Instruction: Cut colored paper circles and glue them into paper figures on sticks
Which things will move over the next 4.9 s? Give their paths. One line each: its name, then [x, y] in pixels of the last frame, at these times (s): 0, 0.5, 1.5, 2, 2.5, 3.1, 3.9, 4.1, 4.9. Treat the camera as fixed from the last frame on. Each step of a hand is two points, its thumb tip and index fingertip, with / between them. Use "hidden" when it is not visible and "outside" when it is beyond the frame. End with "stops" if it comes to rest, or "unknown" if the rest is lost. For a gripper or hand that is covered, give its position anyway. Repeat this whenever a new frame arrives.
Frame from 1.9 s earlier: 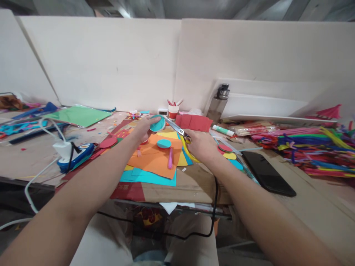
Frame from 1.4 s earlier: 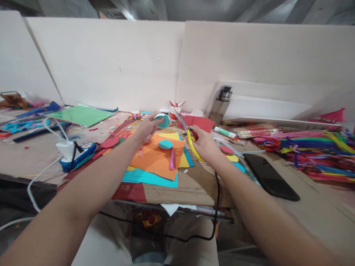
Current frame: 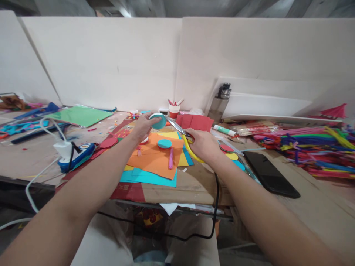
left hand: [162, 118]/[160, 116] [166, 121]/[163, 117] [157, 108]/[164, 110] unknown
right hand: [187, 139]/[184, 133] [187, 139]/[186, 134] [177, 141]/[176, 144] [187, 139]/[184, 132] stops

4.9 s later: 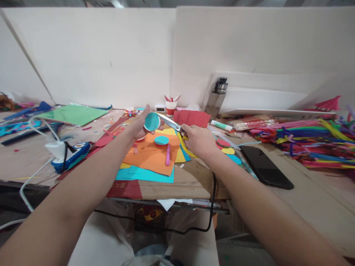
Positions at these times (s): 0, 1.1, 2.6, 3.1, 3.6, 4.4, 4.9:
teal paper circle on white round base: [152, 122] [167, 135] [165, 127] [170, 128] [176, 127] [173, 120] [180, 129]
scissors with yellow and red handles: [180, 131] [183, 142] [179, 143] stops
left hand: [148, 102]/[161, 115] [173, 122]/[180, 131] [165, 118]/[173, 119] [175, 119]/[173, 123] [176, 120]/[175, 124] [167, 113]/[174, 115] [176, 132]/[182, 117]
right hand: [186, 134]/[182, 129] [187, 143]/[189, 139] [171, 137]/[173, 147] [172, 132]/[176, 131] [179, 131]/[179, 133] [182, 125]/[190, 115] [187, 125]/[187, 127]

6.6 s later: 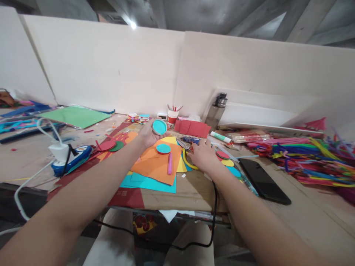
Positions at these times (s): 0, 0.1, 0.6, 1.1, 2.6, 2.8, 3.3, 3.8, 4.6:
teal paper circle on white round base: [159, 127] [160, 126] [161, 125] [165, 126] stops
scissors with yellow and red handles: [185, 151] [185, 151] [181, 135] [176, 140] stops
left hand: [158, 119]/[163, 120] [158, 119]/[163, 120] [156, 116]/[164, 115] [157, 115]/[170, 116] stops
right hand: [188, 153]/[194, 148] [188, 155]/[192, 150] [180, 144]/[182, 137] [173, 153]/[173, 145] [176, 154]/[173, 146] [176, 154]/[173, 146] [176, 154]/[174, 145] [176, 154]/[173, 145] [173, 149]/[172, 141]

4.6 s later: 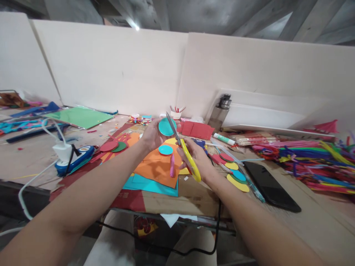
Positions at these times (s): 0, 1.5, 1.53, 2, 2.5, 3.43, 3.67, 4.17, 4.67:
right hand: [176, 151]/[174, 142] [174, 149]/[172, 148] [175, 149]/[172, 148] [177, 152]/[173, 149] [177, 149]/[177, 154] stops

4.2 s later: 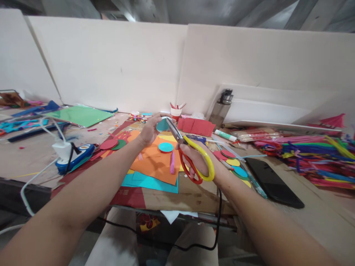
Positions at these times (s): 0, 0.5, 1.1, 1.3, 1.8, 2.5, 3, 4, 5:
left hand: [163, 118]/[171, 117] [163, 117]/[169, 115] [165, 118]/[170, 116] [162, 115]/[168, 113] [159, 108]/[164, 119] [159, 108]/[161, 121] [159, 109]/[161, 121] [161, 109]/[164, 122] [161, 111]/[164, 123]

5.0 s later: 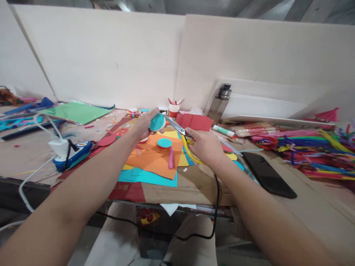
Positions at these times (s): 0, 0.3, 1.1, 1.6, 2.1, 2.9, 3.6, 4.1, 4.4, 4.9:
teal paper circle on white round base: [158, 123] [157, 122] [176, 140] [174, 141] [174, 137] [156, 123] [156, 124] [156, 124] [156, 125] [161, 123]
scissors with yellow and red handles: [184, 134] [188, 131] [191, 127] [193, 124] [192, 125] [185, 135] stops
left hand: [159, 106]/[162, 119] [159, 106]/[162, 119] [186, 135]/[184, 136] [183, 137]/[181, 137] [182, 133]/[180, 134] [163, 115]/[159, 117] [163, 116]/[160, 120] [162, 117]/[159, 121] [162, 117]/[159, 120] [164, 115]/[164, 118]
right hand: [190, 140]/[184, 130] [188, 139]/[184, 130] [185, 135]/[189, 122] [184, 135]/[188, 125] [183, 133]/[188, 121] [187, 140]/[182, 130] [191, 139]/[186, 128] [192, 140]/[183, 128] [190, 140]/[182, 130] [185, 140]/[179, 132]

